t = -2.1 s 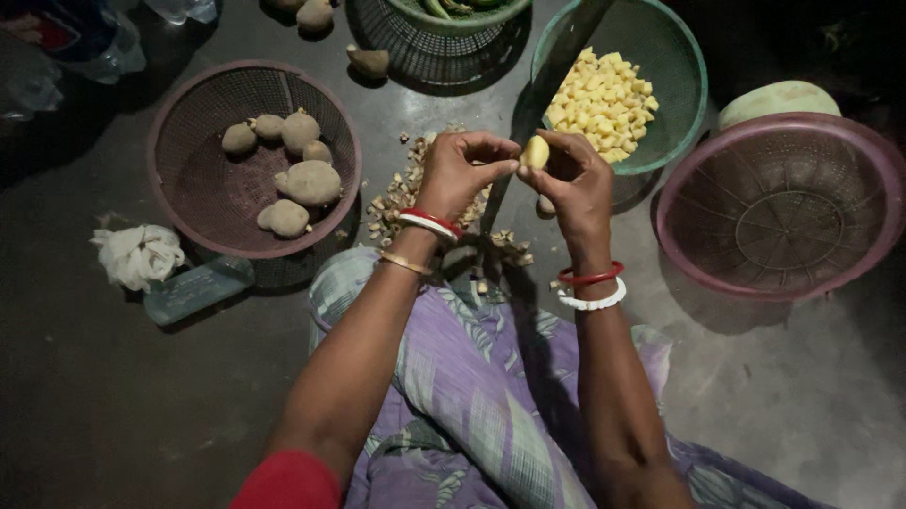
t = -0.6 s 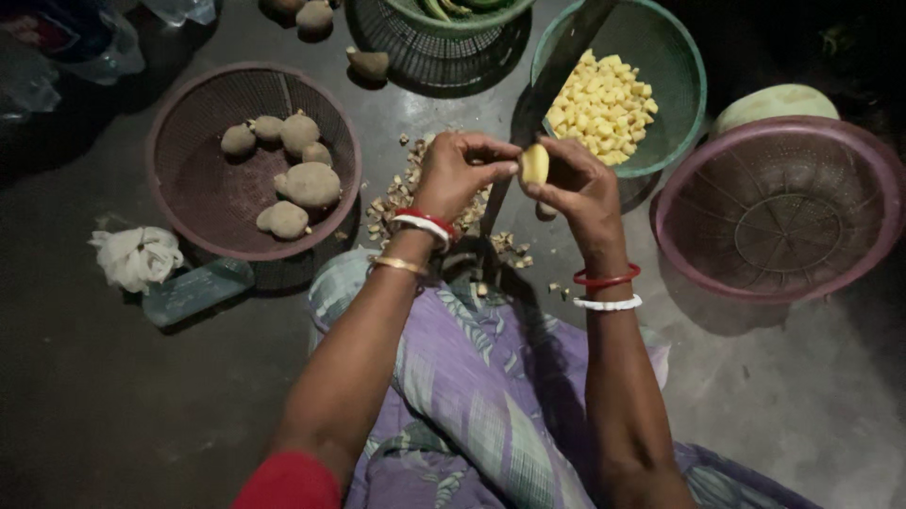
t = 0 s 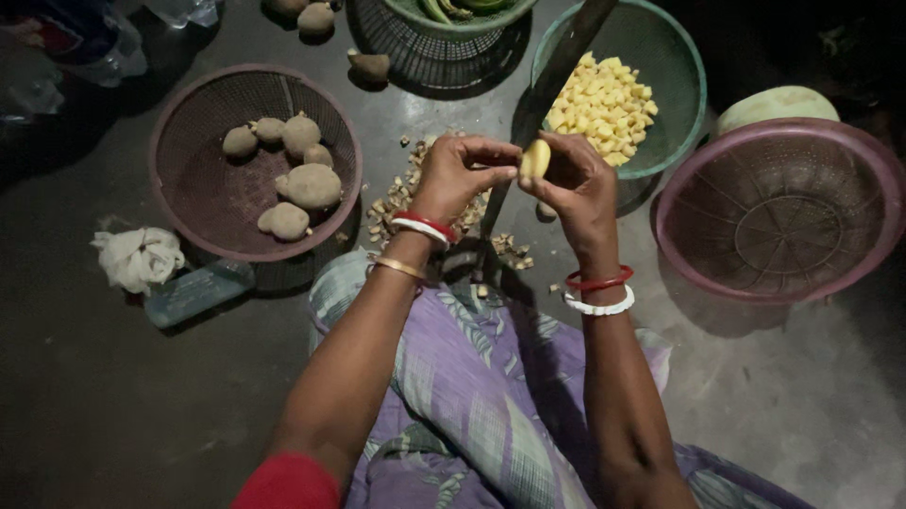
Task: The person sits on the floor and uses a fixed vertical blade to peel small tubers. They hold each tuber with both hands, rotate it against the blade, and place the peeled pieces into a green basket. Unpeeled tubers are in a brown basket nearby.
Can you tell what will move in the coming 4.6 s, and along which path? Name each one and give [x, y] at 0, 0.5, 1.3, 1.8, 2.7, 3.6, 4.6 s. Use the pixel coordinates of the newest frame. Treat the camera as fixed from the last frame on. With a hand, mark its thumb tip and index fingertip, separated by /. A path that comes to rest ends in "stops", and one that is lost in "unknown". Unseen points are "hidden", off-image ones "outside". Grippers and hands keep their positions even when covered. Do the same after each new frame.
right hand: [522, 179]/[537, 137] [520, 165]/[545, 131] [541, 194]/[531, 145] [524, 186]/[534, 137] [522, 170]/[538, 126] [553, 188]/[538, 146] [526, 178]/[538, 140]

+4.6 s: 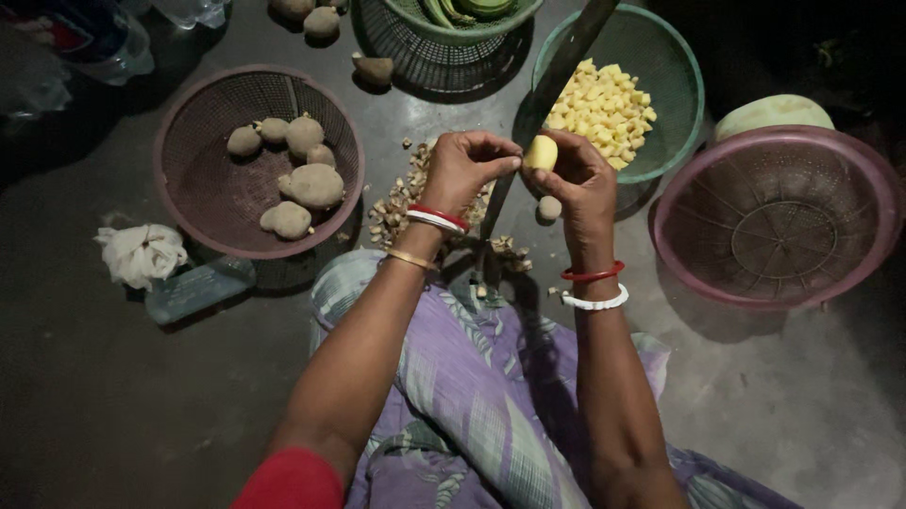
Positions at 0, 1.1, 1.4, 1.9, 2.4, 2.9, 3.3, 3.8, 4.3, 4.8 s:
right hand: [535, 172]/[547, 134] [530, 158]/[565, 127] [524, 157]/[563, 138] [551, 193]/[540, 145] [542, 183]/[547, 136] [537, 174]/[551, 133] [533, 165]/[554, 131] [535, 155]/[554, 130] [553, 168]/[552, 139] [547, 163]/[565, 138]

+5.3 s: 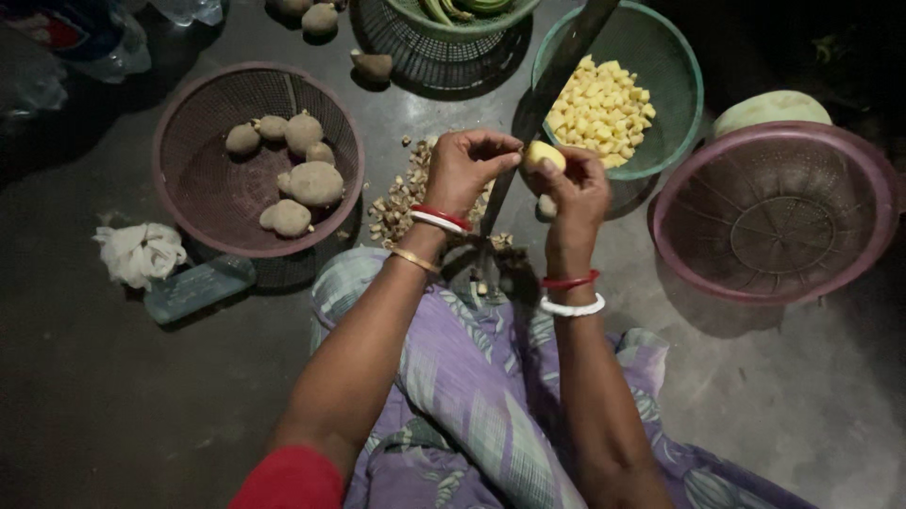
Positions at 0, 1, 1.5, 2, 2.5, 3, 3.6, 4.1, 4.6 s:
peeled yellow potato: [544, 158] [542, 165] [540, 167] [543, 172] [536, 171] [530, 157] [532, 142] [528, 154] [533, 152]
left hand: [518, 158]/[519, 144] [515, 162]/[517, 149] [521, 170]/[519, 153] [501, 153]/[498, 156] [525, 193]/[532, 148] [518, 173]/[529, 140] [520, 159]/[528, 126] [519, 170]/[517, 144] [521, 165]/[530, 138]
right hand: [545, 162]/[555, 151] [536, 176]/[556, 167] [543, 177]/[549, 153] [546, 181]/[557, 154] [529, 188]/[547, 152] [542, 176]/[542, 147] [538, 161]/[541, 136] [526, 173]/[552, 146] [539, 169]/[541, 145]

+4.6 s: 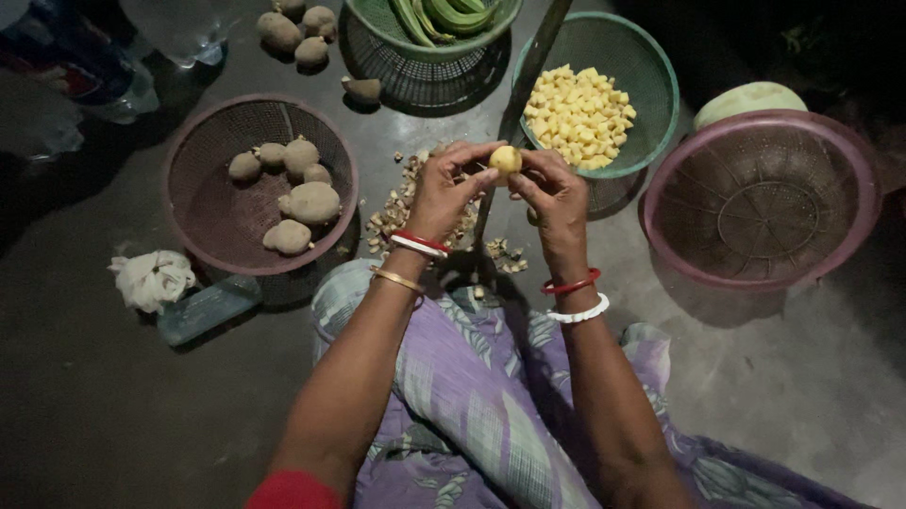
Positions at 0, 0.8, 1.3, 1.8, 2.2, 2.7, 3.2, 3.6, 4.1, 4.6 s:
right hand: [512, 178]/[513, 154] [517, 164]/[517, 144] [526, 170]/[525, 157] [525, 169]/[523, 154] [523, 171]/[524, 156] [524, 171]/[526, 151] [516, 169]/[520, 148] [518, 168]/[516, 150] [506, 189]/[518, 159] [530, 177]/[528, 156]

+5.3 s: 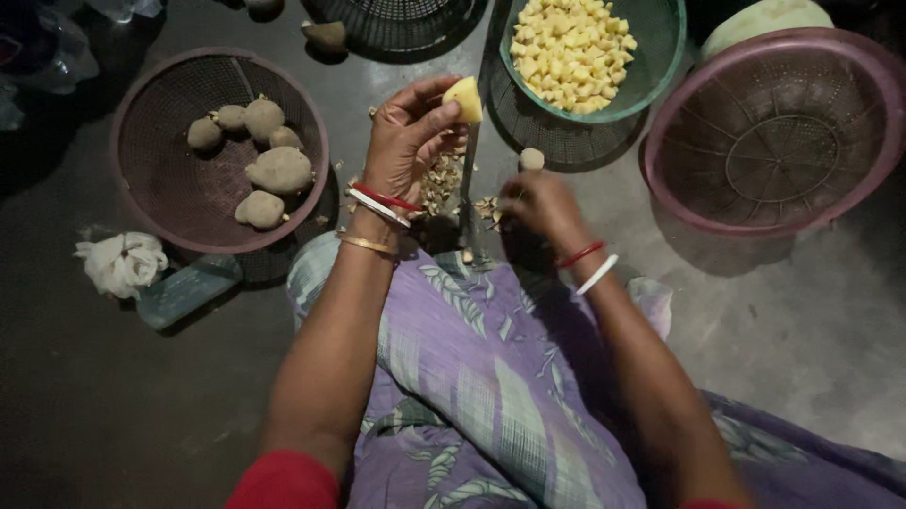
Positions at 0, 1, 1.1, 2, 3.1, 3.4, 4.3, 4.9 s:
peeled yellow potato: [463, 100] [471, 104] [471, 105] [479, 103] [478, 93] [476, 100] [476, 89] [486, 96]
left hand: [454, 104]/[457, 79] [450, 101]/[462, 83] [448, 95]/[461, 79] [469, 107]/[470, 85] [473, 100]/[475, 75] [469, 104]/[470, 80] [470, 94]/[472, 78] [473, 105]/[478, 85]
right hand: [511, 200]/[510, 188] [504, 216]/[499, 198] [513, 207]/[501, 187] [518, 56]/[507, 83] [509, 51]/[504, 82] [512, 51]/[505, 84] [509, 44]/[497, 71] [510, 52]/[500, 89]

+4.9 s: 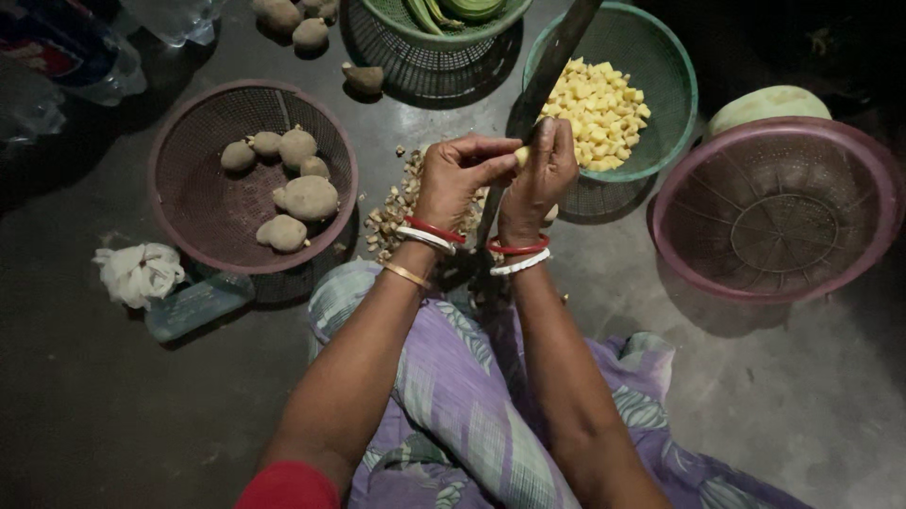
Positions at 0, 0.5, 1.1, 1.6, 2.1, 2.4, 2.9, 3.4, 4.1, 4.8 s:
peeled yellow potato: [522, 156] [514, 156] [590, 204] hidden hidden hidden hidden hidden hidden hidden
small unpeeled potato: [551, 212] [551, 212] [551, 212] [551, 212] [551, 212] [551, 212] [551, 212] [533, 183] [521, 196] [528, 187]
left hand: [509, 162]/[515, 145] [506, 159]/[510, 149] [513, 182]/[514, 177] [498, 142]/[496, 126] [493, 138]/[507, 134] [495, 147]/[506, 141] [468, 134]/[479, 132] [502, 172]/[499, 163] [522, 170]/[517, 180] [522, 174]/[514, 169]
right hand: [550, 121]/[537, 150] [548, 120]/[535, 146] [618, 176]/[596, 182] [666, 133]/[678, 102] [566, 132]/[565, 104] [586, 124]/[596, 94] [570, 208]/[570, 187] [541, 212]/[539, 167] [509, 207]/[522, 180] [540, 200]/[542, 168]

